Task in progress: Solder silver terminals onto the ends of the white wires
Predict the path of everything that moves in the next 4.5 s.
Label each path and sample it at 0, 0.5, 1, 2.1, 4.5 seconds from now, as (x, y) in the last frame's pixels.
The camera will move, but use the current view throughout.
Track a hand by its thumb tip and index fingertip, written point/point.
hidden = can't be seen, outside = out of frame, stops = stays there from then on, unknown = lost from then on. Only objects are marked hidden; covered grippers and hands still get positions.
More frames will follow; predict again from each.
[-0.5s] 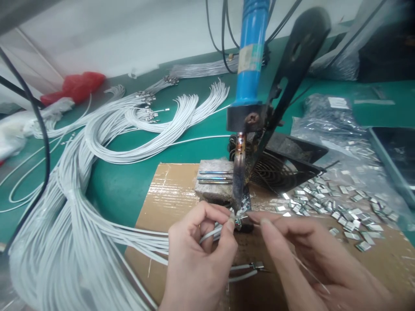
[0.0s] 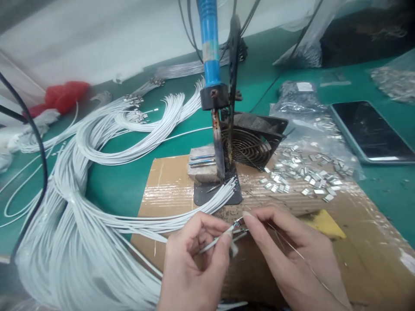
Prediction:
white wire: (211, 244) (203, 285) (205, 287) (207, 285) hidden
small silver terminal: (236, 225) (236, 251) (238, 253) (238, 253) hidden
thin solder wire: (301, 257) (305, 291) (306, 287) (294, 269) hidden
left hand: (234, 232)/(232, 237) (229, 269)/(227, 272) (228, 265)/(229, 271) (226, 263)/(229, 274) (188, 246)/(192, 242)
right hand: (245, 215)/(245, 232) (239, 238)/(246, 263) (241, 238)/(255, 274) (236, 236)/(256, 274) unknown

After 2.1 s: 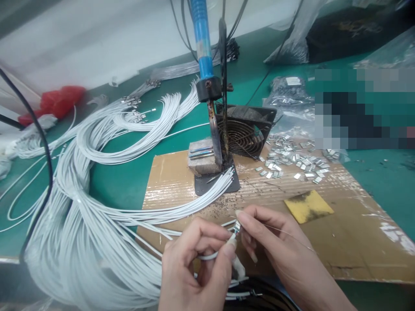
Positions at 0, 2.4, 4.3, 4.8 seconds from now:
left hand: (226, 237)/(230, 247) (192, 228)/(195, 227) (197, 217)/(201, 209) (185, 226)/(193, 226)

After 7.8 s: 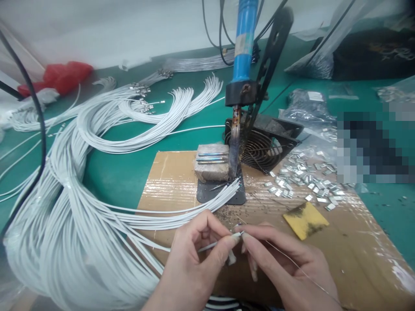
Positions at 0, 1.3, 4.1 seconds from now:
thin solder wire: (295, 263) (291, 261) (328, 295)
white wire: (211, 246) (233, 235) (229, 235)
white wire: (232, 237) (229, 244) (205, 260)
left hand: (242, 232)/(227, 248) (234, 240)/(215, 248) (244, 239)/(235, 259)
right hand: (239, 234)/(234, 234) (229, 248)/(233, 262) (261, 258)/(300, 299)

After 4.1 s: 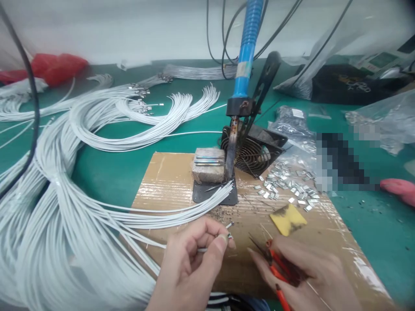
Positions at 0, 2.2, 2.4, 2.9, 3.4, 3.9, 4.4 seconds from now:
thin solder wire: (306, 281) hidden hidden (286, 265) (274, 262) (312, 230) (291, 216)
white wire: (226, 228) (225, 230) (227, 228) (227, 227) (228, 225) (200, 222) (204, 222)
white wire: (204, 251) (206, 245) (208, 243) (217, 242) (212, 241) (223, 222) (223, 222)
red-handled cutters: (276, 268) (383, 225) (383, 225) (383, 225) (383, 225) (383, 225) hidden
small silver terminal: hidden hidden hidden hidden hidden (262, 192) (257, 202)
left hand: (239, 230)/(230, 250) (233, 230)/(226, 242) (237, 228)/(227, 241) unknown

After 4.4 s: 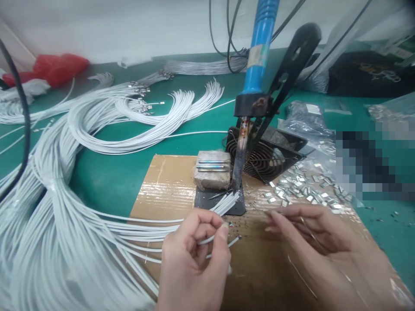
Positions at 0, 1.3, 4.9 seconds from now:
white wire: (207, 240) (209, 241) (212, 211)
white wire: (232, 242) (232, 242) (215, 213)
small silver terminal: (268, 214) hidden (231, 197)
left hand: (231, 225)/(224, 234) (233, 229)/(227, 238) (226, 204)/(228, 211)

